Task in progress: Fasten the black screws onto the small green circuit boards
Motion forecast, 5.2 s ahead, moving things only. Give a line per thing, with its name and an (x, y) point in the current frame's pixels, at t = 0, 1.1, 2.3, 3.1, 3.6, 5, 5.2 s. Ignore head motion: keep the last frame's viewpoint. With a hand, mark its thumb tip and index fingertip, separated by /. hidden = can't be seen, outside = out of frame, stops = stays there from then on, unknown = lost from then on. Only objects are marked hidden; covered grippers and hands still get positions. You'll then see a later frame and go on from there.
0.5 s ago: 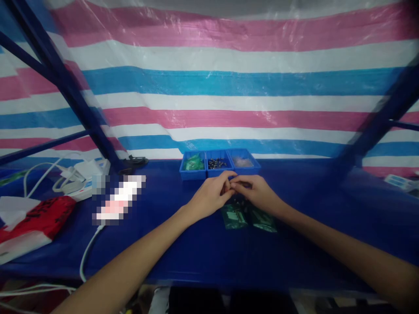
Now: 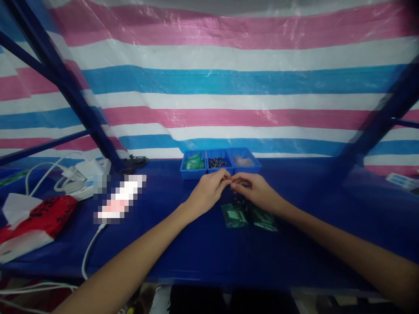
left hand: (230, 181)/(233, 181) (241, 204)/(238, 198) (230, 191)/(233, 185) (233, 182)/(237, 179) (234, 181)/(236, 182) (222, 178)/(222, 179) (226, 193)/(223, 194)
right hand: (232, 185)/(229, 187) (244, 184)/(239, 184) (235, 187)/(235, 191) (235, 183)/(234, 187) (234, 184)/(233, 185) (224, 159)/(222, 158) (232, 180)/(229, 183)

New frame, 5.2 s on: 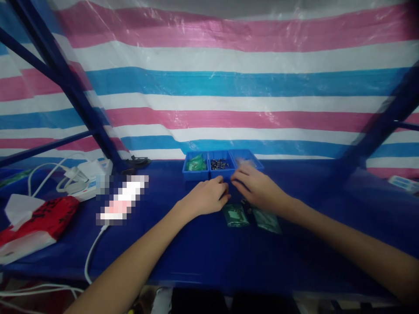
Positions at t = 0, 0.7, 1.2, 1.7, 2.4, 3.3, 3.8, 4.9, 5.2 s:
green circuit board in plastic bag: (236, 215) (230, 206) (234, 188) (240, 179) (241, 176) (232, 174) (199, 153) hidden hidden
left hand: (229, 195)/(225, 195) (235, 211)/(226, 199) (238, 178)/(238, 177) (229, 180)/(238, 168) (227, 186)/(246, 170) (225, 178)/(233, 171) (197, 160)/(192, 140) (228, 183)/(233, 180) (229, 184)/(234, 179)
right hand: (235, 182)/(232, 184) (241, 191)/(232, 190) (245, 190)/(236, 184) (240, 186)/(246, 195) (238, 189)/(234, 182) (241, 180)/(235, 174) (205, 139)/(203, 142) (247, 187)/(251, 193) (244, 202)/(246, 202)

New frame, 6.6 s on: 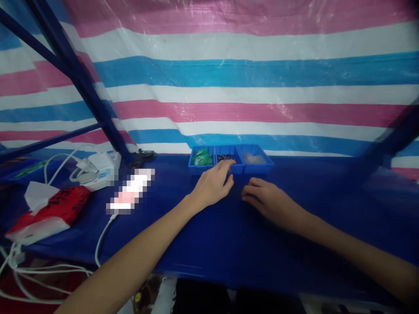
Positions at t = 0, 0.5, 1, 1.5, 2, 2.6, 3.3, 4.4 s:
left hand: (231, 176)/(237, 164) (248, 191)/(239, 181) (245, 185)/(242, 184) (243, 184)/(247, 179) (244, 182)/(243, 181) (244, 180)/(240, 188) (237, 188)/(234, 189) (242, 182)/(240, 181)
right hand: (245, 196)/(244, 200) (249, 181)/(247, 185) (249, 182)/(243, 184) (247, 183)/(246, 188) (250, 180)/(247, 185) (250, 184)/(244, 180) (246, 192)/(245, 193) (244, 187)/(237, 182)

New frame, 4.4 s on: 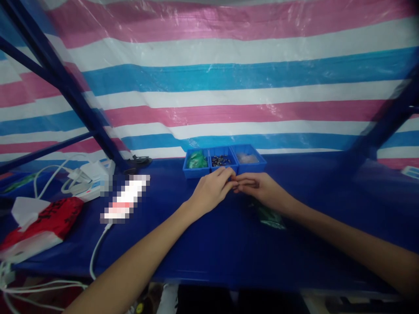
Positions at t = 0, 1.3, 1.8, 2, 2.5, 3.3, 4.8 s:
left hand: (236, 183)/(234, 181) (235, 182)/(233, 186) (237, 185)/(236, 186) (236, 184)/(235, 185) (223, 173)/(224, 171) (235, 190)/(235, 191) (240, 200)/(246, 201)
right hand: (237, 188)/(231, 183) (238, 182)/(237, 185) (240, 181)/(239, 180) (242, 181)/(237, 180) (230, 157)/(226, 156) (247, 198)/(247, 204) (245, 180)/(239, 182)

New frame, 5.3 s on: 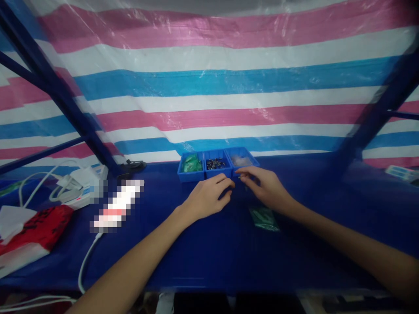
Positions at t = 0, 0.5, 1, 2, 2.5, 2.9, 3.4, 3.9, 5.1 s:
small black screw: (238, 177) (232, 186) (234, 184) (234, 185) hidden hidden hidden hidden hidden
left hand: (230, 192)/(235, 189) (233, 190)/(230, 188) (231, 186)/(238, 183) (234, 184)/(232, 189) (221, 177)/(223, 175) (222, 184)/(224, 183) (223, 187)/(225, 185) (229, 189)/(225, 189) (228, 185)/(227, 186)
right hand: (243, 178)/(236, 175) (237, 186)/(232, 186) (235, 186)/(234, 190) (236, 187)/(235, 185) (227, 166)/(224, 164) (247, 196)/(247, 195) (238, 184)/(234, 188) (232, 185)/(226, 185) (233, 183)/(229, 183)

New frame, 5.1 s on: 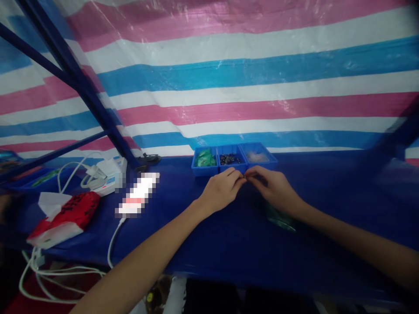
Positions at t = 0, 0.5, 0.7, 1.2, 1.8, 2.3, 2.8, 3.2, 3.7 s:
green circuit board in plastic bag: (281, 220) (281, 220) (281, 220) (280, 214) (253, 187) (248, 189) (243, 174) (246, 176) (247, 178)
left hand: (244, 180)/(242, 181) (236, 174)/(238, 170) (234, 175)/(234, 170) (243, 187)/(248, 182) (241, 188)/(245, 185) (241, 190)/(246, 185) (238, 179)/(240, 172) (242, 178)/(246, 171) (241, 188)/(246, 177)
right hand: (250, 178)/(245, 178) (247, 174)/(244, 175) (240, 156)/(236, 152) (275, 216)/(272, 205) (250, 187)/(246, 178) (248, 183)/(244, 175) (249, 178)/(246, 179) (249, 180)/(249, 183) (248, 183)/(247, 170)

